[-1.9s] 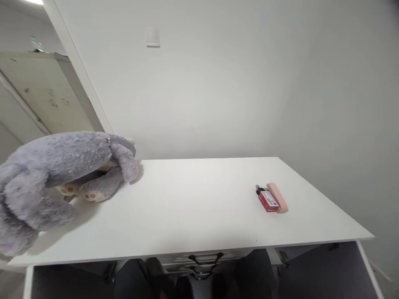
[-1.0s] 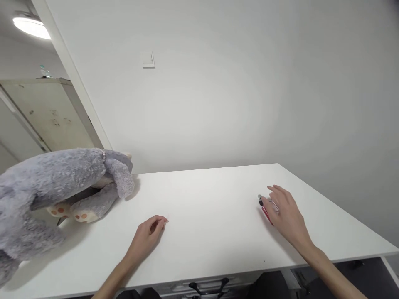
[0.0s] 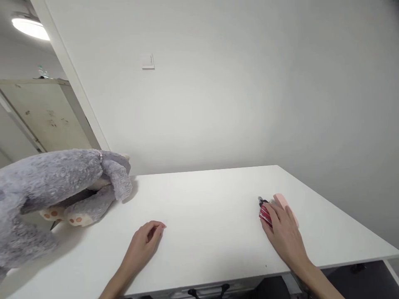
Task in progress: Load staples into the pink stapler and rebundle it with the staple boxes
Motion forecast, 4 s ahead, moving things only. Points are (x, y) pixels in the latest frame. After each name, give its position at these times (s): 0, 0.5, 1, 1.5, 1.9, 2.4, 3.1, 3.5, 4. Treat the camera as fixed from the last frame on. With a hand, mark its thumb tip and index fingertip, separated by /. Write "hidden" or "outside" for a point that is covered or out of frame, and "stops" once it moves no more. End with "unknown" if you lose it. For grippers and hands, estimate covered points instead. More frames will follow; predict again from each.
pink stapler: (284, 205) (281, 202) (270, 203) (217, 203) (206, 205) (206, 204) (205, 207) (205, 207) (208, 205)
red and white staple box: (266, 213) (266, 214) (258, 211) (208, 213) (192, 222) (182, 215) stops
red and white staple box: hidden (259, 217) (265, 224) (214, 225) (202, 227) (197, 220) stops
red and white staple box: hidden (259, 222) (271, 231) (221, 232) (210, 235) stops
black-headed keys: (262, 201) (262, 201) (258, 199) (220, 207) (184, 214) (184, 212) (144, 201) stops
left hand: (163, 227)/(164, 230) (163, 228)/(164, 231) (163, 227)/(164, 231) (163, 224)/(165, 229) (163, 224)/(164, 228) (182, 214)/(186, 206) (142, 205)/(140, 201) (164, 206)/(166, 202) (202, 242)/(202, 219)
right hand: (264, 219)/(263, 205) (269, 218)/(270, 202) (268, 205)/(270, 198) (217, 206)/(214, 196) (208, 205)/(207, 198) (208, 203)/(208, 196) (206, 206)/(204, 200) (206, 207)/(205, 201) (209, 205)/(209, 199)

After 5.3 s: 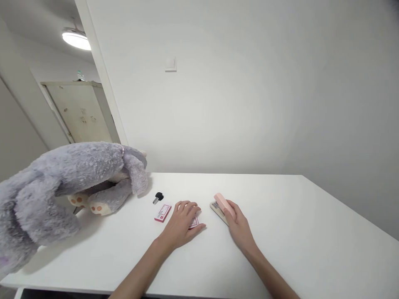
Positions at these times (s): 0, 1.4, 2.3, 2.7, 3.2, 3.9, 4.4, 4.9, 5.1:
pink stapler: (223, 208) (217, 217) (218, 221) (224, 221) (224, 220) (214, 215) stops
red and white staple box: (194, 222) (177, 216) stops
left hand: (203, 224)/(202, 215) (213, 220)/(208, 224) (215, 229)/(211, 225) (213, 226)/(213, 223) (211, 228)/(209, 219) (186, 210)/(187, 203) (181, 219)/(182, 209) stops
right hand: (226, 208)/(225, 202) (216, 220)/(212, 214) (223, 213)/(217, 213) (238, 202)/(235, 201) (241, 205)/(242, 201) (230, 213)/(221, 212) (230, 216)/(218, 211) (227, 215)/(223, 213) (228, 214)/(225, 213)

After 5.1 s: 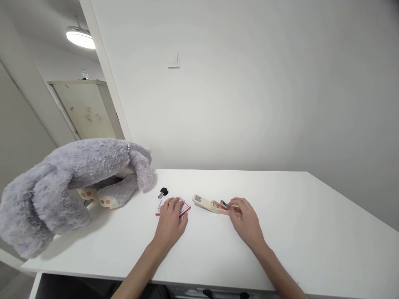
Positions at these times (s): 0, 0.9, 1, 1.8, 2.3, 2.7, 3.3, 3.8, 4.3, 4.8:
red and white staple box: (184, 208) (193, 220) (198, 229) (204, 233) (214, 238) (212, 245) (212, 241) (211, 245) stops
small metal staple strip: hidden (225, 213) (217, 231) (215, 236) (219, 227) (209, 236) (200, 238) hidden hidden hidden
left hand: (185, 213)/(187, 204) (196, 225)/(194, 213) (203, 234)/(200, 221) (205, 244)/(201, 222) (207, 248)/(208, 229) (203, 252)/(203, 236) (202, 249)/(200, 234) (202, 247)/(200, 247) (202, 259)/(204, 236) (203, 255)/(203, 236)
right hand: (231, 208)/(228, 207) (229, 216)/(227, 218) (221, 230)/(219, 235) (216, 236)/(214, 239) (221, 226)/(220, 229) (212, 235)/(211, 238) (209, 243)/(206, 235) (206, 253)/(202, 237) (216, 228)/(212, 227) (222, 225)/(222, 235)

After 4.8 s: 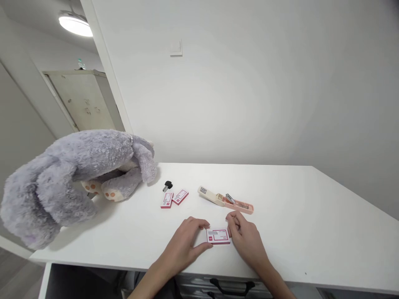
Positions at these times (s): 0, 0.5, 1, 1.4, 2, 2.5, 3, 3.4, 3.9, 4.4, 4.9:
pink stapler: (225, 201) (225, 201) (225, 201) (225, 201) (222, 199) (209, 205) (194, 216) (198, 224) stops
red and white staple box: (218, 236) (198, 221) (171, 212) stops
left hand: (210, 246)/(210, 228) (191, 229)/(189, 217) (165, 218)/(162, 209) (172, 232)/(166, 243) (189, 234)/(174, 243) (185, 218)/(184, 217) (182, 218)/(181, 234) (191, 230)/(189, 237) (197, 238)/(195, 236) (201, 238)/(199, 237) (202, 241)/(200, 234)
right hand: (228, 217)/(228, 227) (229, 216)/(228, 224) (227, 218)/(227, 227) (235, 214)/(232, 214) (232, 205)/(233, 204) (220, 210)/(219, 210) (211, 222)/(211, 214) (211, 221)/(209, 218) (208, 229)/(208, 225) (205, 231)/(208, 230) (204, 226)/(202, 225)

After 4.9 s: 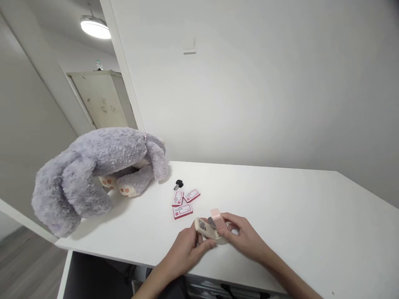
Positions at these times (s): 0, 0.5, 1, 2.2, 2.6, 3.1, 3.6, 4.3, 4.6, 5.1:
pink stapler: (212, 228) (214, 193) (200, 184) stops
left hand: (214, 242)/(212, 234) (211, 238)/(212, 226) (211, 238)/(213, 236) (181, 218)/(175, 199) (181, 216)/(172, 198) (182, 215)/(173, 199) (182, 217)/(174, 198) (181, 216)/(174, 200) (180, 216)/(174, 201) (182, 217)/(178, 211)
right hand: (217, 228)/(215, 226) (214, 192)/(215, 191) (197, 183)/(199, 182) (228, 200)/(225, 201) (228, 202)/(225, 203) stops

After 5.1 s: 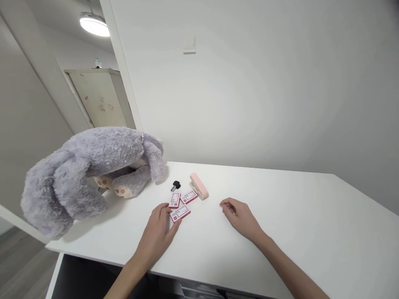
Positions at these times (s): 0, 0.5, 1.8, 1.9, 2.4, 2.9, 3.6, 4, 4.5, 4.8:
red and white staple box: (180, 213) (193, 225) (200, 232) (200, 231) (205, 225) (206, 218) (204, 220) (209, 214) stops
left hand: (179, 220)/(174, 213) (186, 234)/(185, 221) (195, 251)/(192, 228) (194, 249)/(192, 227) (189, 238)/(191, 225) (188, 239)/(196, 232) (187, 239)/(197, 233) (186, 239)/(198, 230) (187, 239)/(197, 232) (187, 238)/(195, 233)
right hand: (224, 208)/(220, 208) (219, 214)/(215, 215) (211, 235)/(206, 229) (211, 232)/(207, 228) (215, 220)/(214, 217) (217, 214)/(218, 210) (217, 219)/(216, 214) (220, 210)/(220, 208) (220, 207)/(221, 206) (221, 207)/(222, 205)

